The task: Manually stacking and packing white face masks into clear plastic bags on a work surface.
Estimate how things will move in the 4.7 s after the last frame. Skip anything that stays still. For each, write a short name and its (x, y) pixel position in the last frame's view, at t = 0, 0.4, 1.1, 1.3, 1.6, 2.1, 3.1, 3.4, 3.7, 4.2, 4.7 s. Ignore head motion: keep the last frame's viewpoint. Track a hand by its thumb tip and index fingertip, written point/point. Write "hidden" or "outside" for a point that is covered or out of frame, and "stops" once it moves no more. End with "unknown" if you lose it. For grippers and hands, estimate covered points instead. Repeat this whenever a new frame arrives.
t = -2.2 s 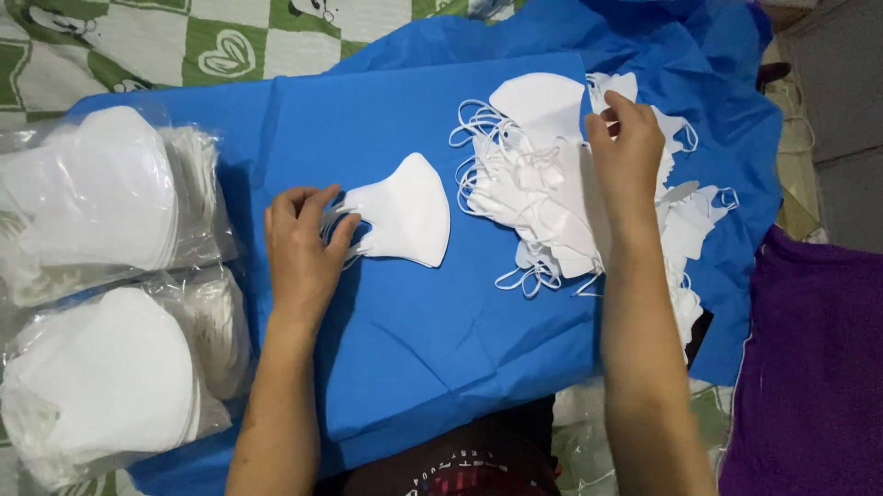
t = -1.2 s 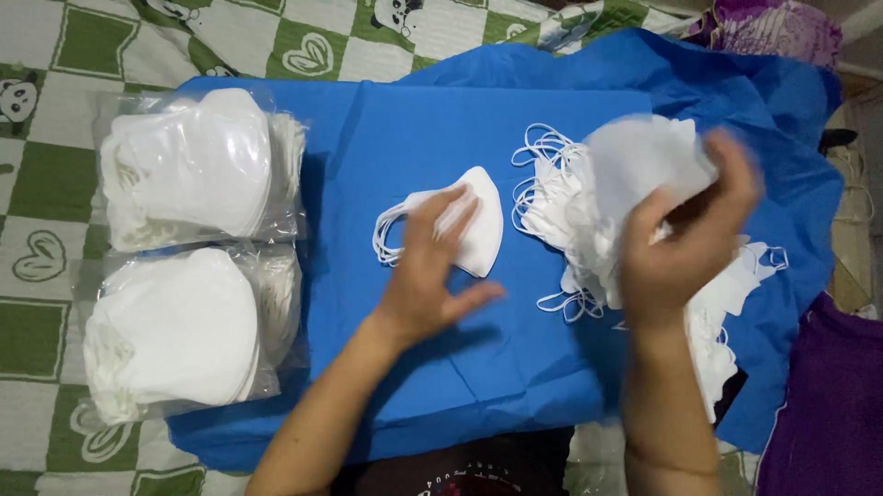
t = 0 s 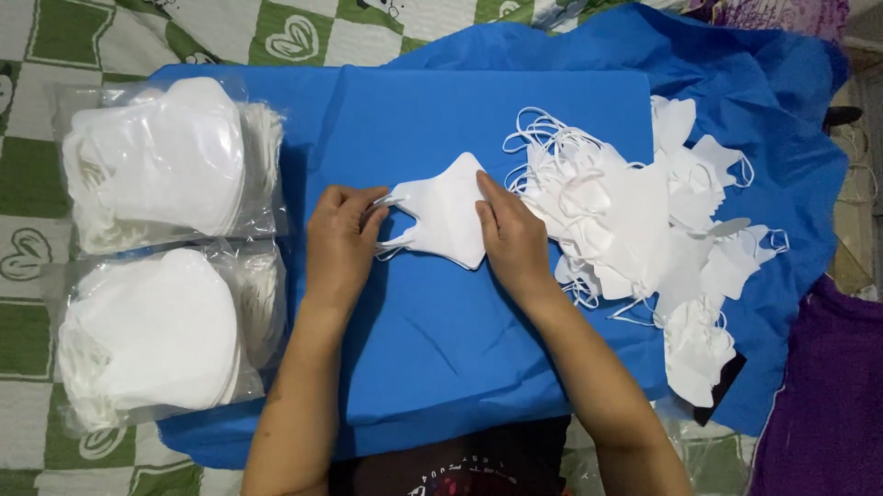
white face mask: (632, 220) (632, 220) (632, 220) (636, 211) (663, 206) (474, 242) (449, 211) (459, 210) stops
white face mask: (683, 269) (683, 269) (683, 269) (683, 269) (683, 269) (683, 269) (683, 269) (683, 269) (683, 269) (680, 282) (529, 297)
left hand: (380, 209)/(382, 188) (378, 219)/(376, 196) (389, 209)/(370, 180) (390, 211)/(371, 180) (410, 211)/(378, 160) (419, 232)/(411, 197) (394, 216)/(392, 180) (394, 214)/(401, 188) (396, 214)/(398, 181) (414, 208)/(391, 171) (455, 325)/(487, 238)
right hand: (482, 201)/(482, 173) (476, 213)/(477, 184) (650, 207)/(678, 189) (652, 205)/(671, 189) (712, 210)/(725, 206) (533, 229)/(549, 205) (472, 213)/(470, 194) (500, 239)/(501, 209) (724, 280)/(743, 256) (708, 281)/(712, 272) (559, 315)/(566, 330)

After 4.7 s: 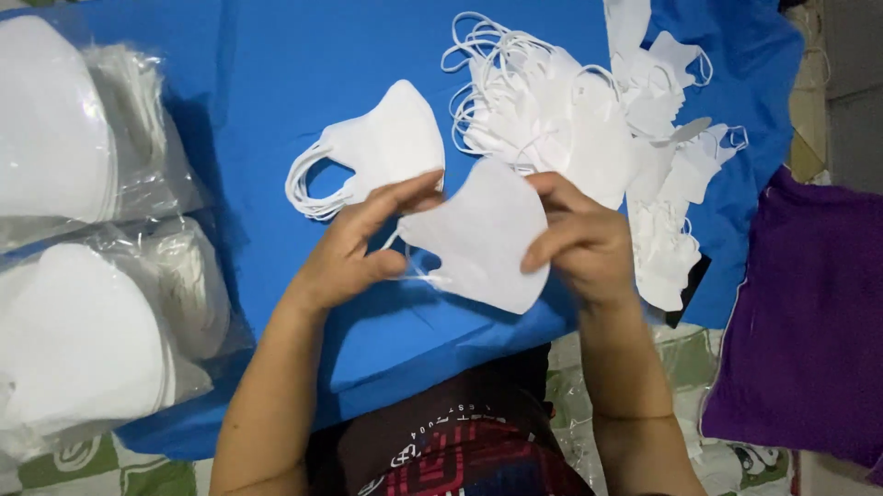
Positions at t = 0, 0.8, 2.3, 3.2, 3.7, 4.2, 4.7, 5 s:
white face mask: (486, 237) (389, 153) (396, 156) hidden hidden hidden hidden hidden
white face mask: (596, 145) (596, 145) (630, 151) (391, 150) (386, 145) (368, 147) (374, 149) (381, 138)
left hand: (405, 282)/(433, 178) (305, 167)/(301, 139) (321, 156)/(297, 122) (311, 160)/(301, 137) (297, 177)/(302, 148) (341, 170)/(331, 122) (330, 164)/(337, 133) (331, 166)/(335, 130)
right hand: (522, 250)/(531, 265) (424, 156)/(426, 118) (675, 167)/(679, 166) (441, 196)/(422, 185) (434, 194)/(412, 191) (430, 198)/(409, 192) (517, 184)/(504, 157) (606, 163)/(648, 124)

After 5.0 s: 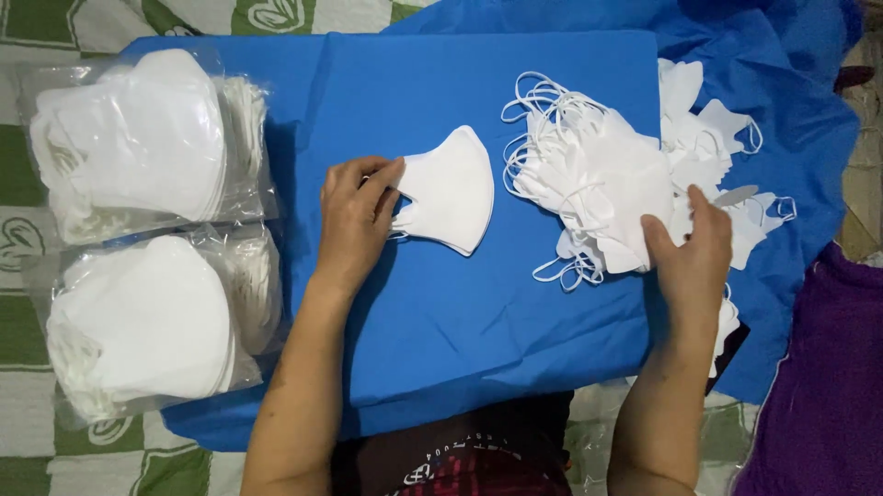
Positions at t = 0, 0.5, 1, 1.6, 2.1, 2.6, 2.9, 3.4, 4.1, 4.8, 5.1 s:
white face mask: (629, 186) (629, 186) (637, 192) (662, 214) (489, 202) (448, 186) (452, 186) (458, 182) (458, 182) (458, 182) hidden
white face mask: hidden hidden hidden (632, 163) (632, 163) (632, 163) (632, 163) (632, 163) (640, 168) (502, 246) (452, 196)
left hand: (392, 192)/(402, 162) (395, 195)/(400, 161) (396, 196)/(401, 162) (429, 206)/(403, 147) (405, 208)/(406, 177) (370, 195)/(373, 170) (376, 197)/(374, 164) (389, 189)/(362, 149) (386, 193)/(361, 153) (446, 259)/(439, 183) (374, 193)/(370, 171)
right hand: (649, 219)/(694, 188) (641, 215)/(668, 197) (648, 212)/(670, 196) (674, 221)/(717, 193) (529, 199)/(535, 168) (474, 188)/(470, 160) (483, 198)/(481, 166) (656, 175)/(703, 157) (644, 179)/(703, 134) (550, 214)/(552, 197) (490, 169)/(504, 131)

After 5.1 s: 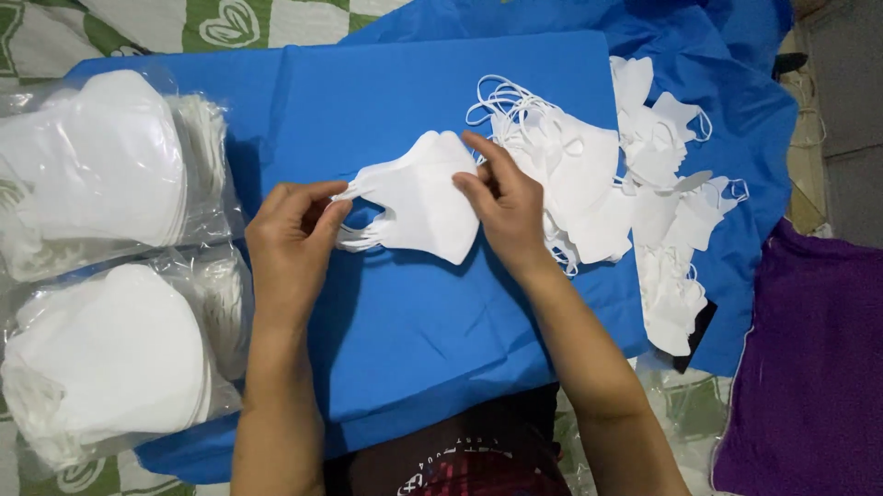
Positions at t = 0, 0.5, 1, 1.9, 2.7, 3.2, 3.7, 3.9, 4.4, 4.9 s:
white face mask: (428, 200) (423, 189) (421, 182) (421, 182) (421, 182) (421, 182) (421, 182) hidden hidden hidden
white face mask: (584, 165) (584, 165) (584, 165) (589, 178) (523, 248) (472, 256) (452, 205) (424, 205) (413, 197) (423, 195)
left hand: (348, 203)/(342, 182) (339, 205)/(335, 184) (362, 208)/(337, 171) (359, 197)/(335, 167) (398, 284)/(414, 181) (400, 258)/(399, 194) (361, 209)/(355, 183) (350, 209)/(339, 183) (334, 224)/(342, 178) (360, 224)/(339, 181)
right hand: (462, 171)/(472, 133) (439, 175)/(450, 144) (614, 161)/(637, 146) (598, 175)/(628, 145) (572, 246)/(564, 237) (541, 239)/(538, 230) (510, 186)/(523, 156) (469, 189)/(473, 157) (444, 186)/(450, 156) (560, 180)/(572, 156)

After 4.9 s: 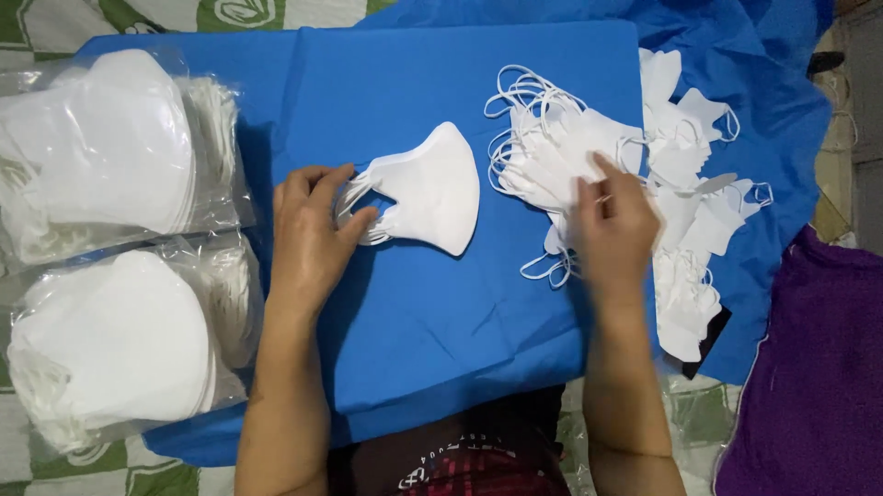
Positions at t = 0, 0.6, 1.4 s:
white face mask: (616, 229) (616, 229) (741, 140)
left hand: (370, 216)/(349, 171) (370, 190)/(345, 148) (369, 182)/(355, 147)
right hand: (578, 179)/(593, 154) (610, 200)/(659, 170) (737, 162)/(732, 159)

